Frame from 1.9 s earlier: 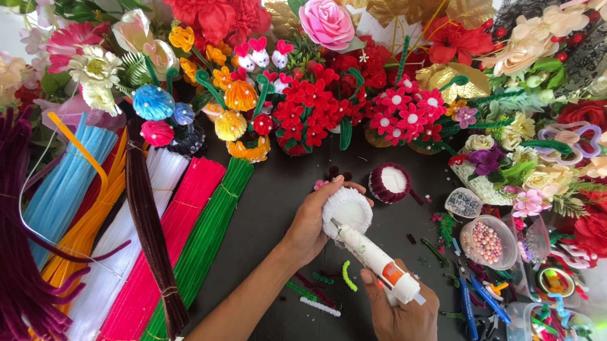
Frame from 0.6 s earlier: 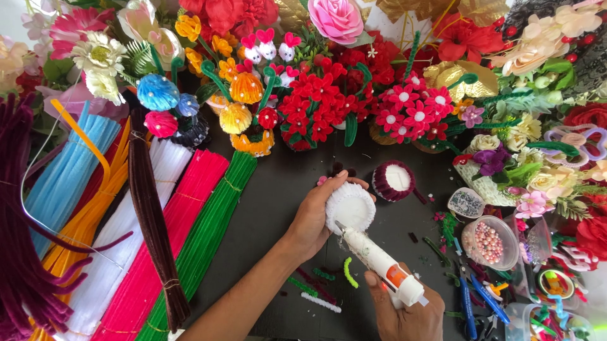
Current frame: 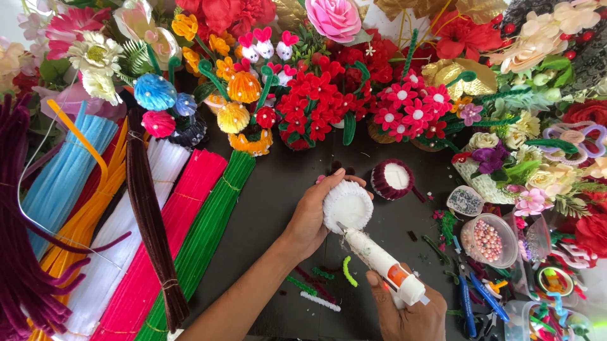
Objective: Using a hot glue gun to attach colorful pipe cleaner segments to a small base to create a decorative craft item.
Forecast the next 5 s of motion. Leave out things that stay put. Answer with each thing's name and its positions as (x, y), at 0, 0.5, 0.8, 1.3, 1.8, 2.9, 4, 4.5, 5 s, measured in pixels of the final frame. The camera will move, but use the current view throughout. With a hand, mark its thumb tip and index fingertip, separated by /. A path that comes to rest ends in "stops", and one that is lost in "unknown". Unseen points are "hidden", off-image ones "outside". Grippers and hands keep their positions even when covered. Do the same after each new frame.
white hot glue gun: (387, 268) (391, 268) (392, 269) (388, 270) (391, 266) (401, 263) (409, 257) (411, 255) (410, 252)
right hand: (373, 280)/(393, 268) (377, 281)/(400, 268) (378, 282)/(399, 269) (373, 278)/(386, 285) (375, 279)/(394, 269) (386, 276)/(407, 266) (392, 269)/(409, 266) (393, 266)/(408, 266) (392, 263)/(409, 256)

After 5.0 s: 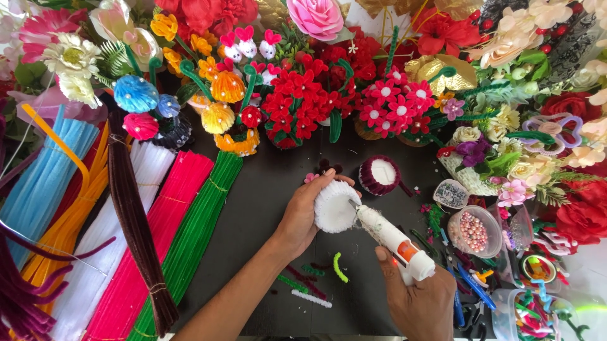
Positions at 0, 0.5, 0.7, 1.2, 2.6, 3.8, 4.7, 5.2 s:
white hot glue gun: (398, 245) (396, 247) (396, 248) (395, 244) (376, 249) (383, 251) (390, 255) (386, 259)
right hand: (381, 257)/(398, 250) (379, 258)/(386, 260) (380, 258)/(383, 259) (377, 256)/(395, 238) (361, 259)/(366, 267) (366, 263)/(383, 266) (373, 266)/(389, 271) (370, 271)/(387, 275)

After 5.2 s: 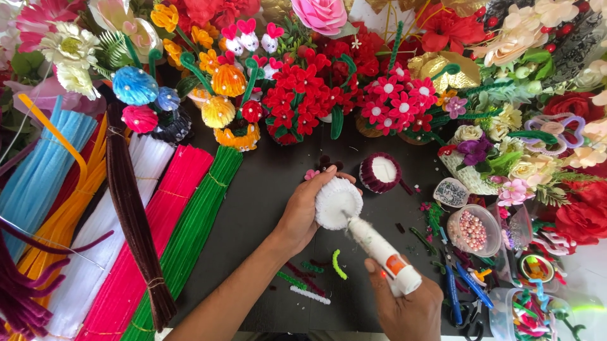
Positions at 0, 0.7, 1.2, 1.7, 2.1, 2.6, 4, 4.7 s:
white fuzzy round base: (338, 204) (314, 192) (285, 227) (290, 225) (282, 220) stops
white hot glue gun: (386, 257) (419, 253) (396, 251) stops
long maroon pipe cleaner segment: (304, 278) (304, 278) (304, 278) (304, 278) (304, 278) (304, 278) (292, 263) (270, 233)
left hand: (332, 168)/(355, 182) (305, 160)/(324, 172) (269, 197)/(289, 206) (268, 196)/(287, 205) (265, 201)/(271, 192) (279, 276)/(276, 258) (287, 250)/(289, 243) (270, 221)/(276, 215)
right hand: (370, 268)/(386, 272) (419, 251)/(401, 289) (397, 245)/(384, 275) (401, 259)/(413, 281) (409, 266)/(413, 288) (342, 294)/(345, 285) (320, 331)/(310, 298) (309, 297)/(296, 250)

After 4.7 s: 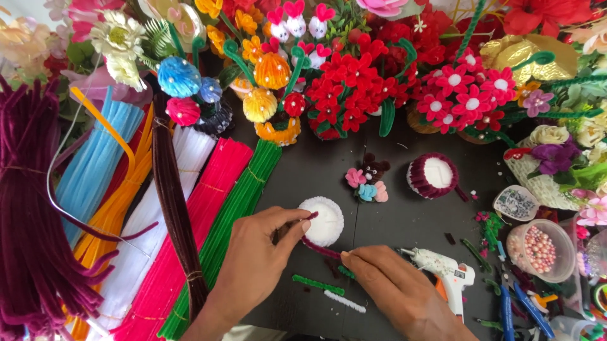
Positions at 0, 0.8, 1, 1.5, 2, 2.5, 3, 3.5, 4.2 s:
long maroon pipe cleaner segment: (309, 243) (312, 234) (313, 234) (317, 233) (319, 234) (321, 236) (323, 239) stops
left hand: (308, 225)/(314, 218) (308, 210)/(310, 206) (308, 211)/(312, 209) (305, 215)/(309, 211) (310, 224)/(311, 220) (311, 224)/(310, 222) (313, 227)/(313, 224) (314, 226)/(312, 222) (313, 234)/(315, 221)
right hand: (349, 322)/(335, 261) (343, 243)/(340, 232) (346, 242)/(341, 232) (347, 231)/(343, 220) (338, 211)/(341, 205) (332, 208)/(330, 202) (331, 218)/(329, 213) (329, 220)/(328, 218) (339, 220)/(333, 212)

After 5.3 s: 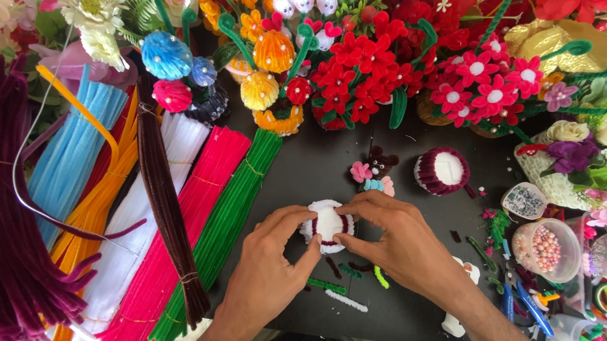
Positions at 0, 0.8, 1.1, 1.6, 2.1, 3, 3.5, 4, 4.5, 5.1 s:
short dark brown pipe cleaner piece: (334, 268) (334, 268) (334, 268) (334, 268) (334, 268) (331, 265) (343, 274) (343, 259) (344, 259) (325, 270)
left hand: (316, 237)/(318, 216) (318, 234)/(321, 219) (316, 239)/(319, 220) (304, 239)/(305, 223) (306, 289)/(307, 274) (311, 285)/(310, 273) (335, 289)/(336, 274) (333, 264)/(333, 257) (331, 266)/(332, 259) (318, 280)/(318, 272)
right hand: (338, 238)/(333, 214) (345, 231)/(336, 215) (344, 237)/(336, 216) (375, 256)/(368, 242) (348, 295)/(346, 282) (336, 271)/(339, 269) (343, 291)/(344, 280) (351, 273)/(348, 262) (360, 267)/(351, 260) (368, 276)/(369, 265)

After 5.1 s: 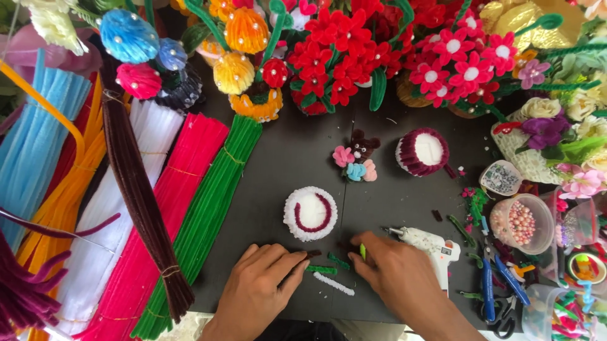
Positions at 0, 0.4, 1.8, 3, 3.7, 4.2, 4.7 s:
short dark maroon pipe cleaner piece: (347, 247) (344, 258) (327, 203) (331, 190) stops
left hand: (305, 264)/(305, 256) (330, 270)/(335, 244) (321, 212)/(314, 214) (325, 217)/(322, 192) stops
right hand: (355, 257)/(356, 247) (348, 268)/(355, 275) (339, 214)/(336, 207) (341, 203)/(339, 199) (342, 201)/(337, 195) (341, 200)/(342, 200) (338, 201)/(342, 201)

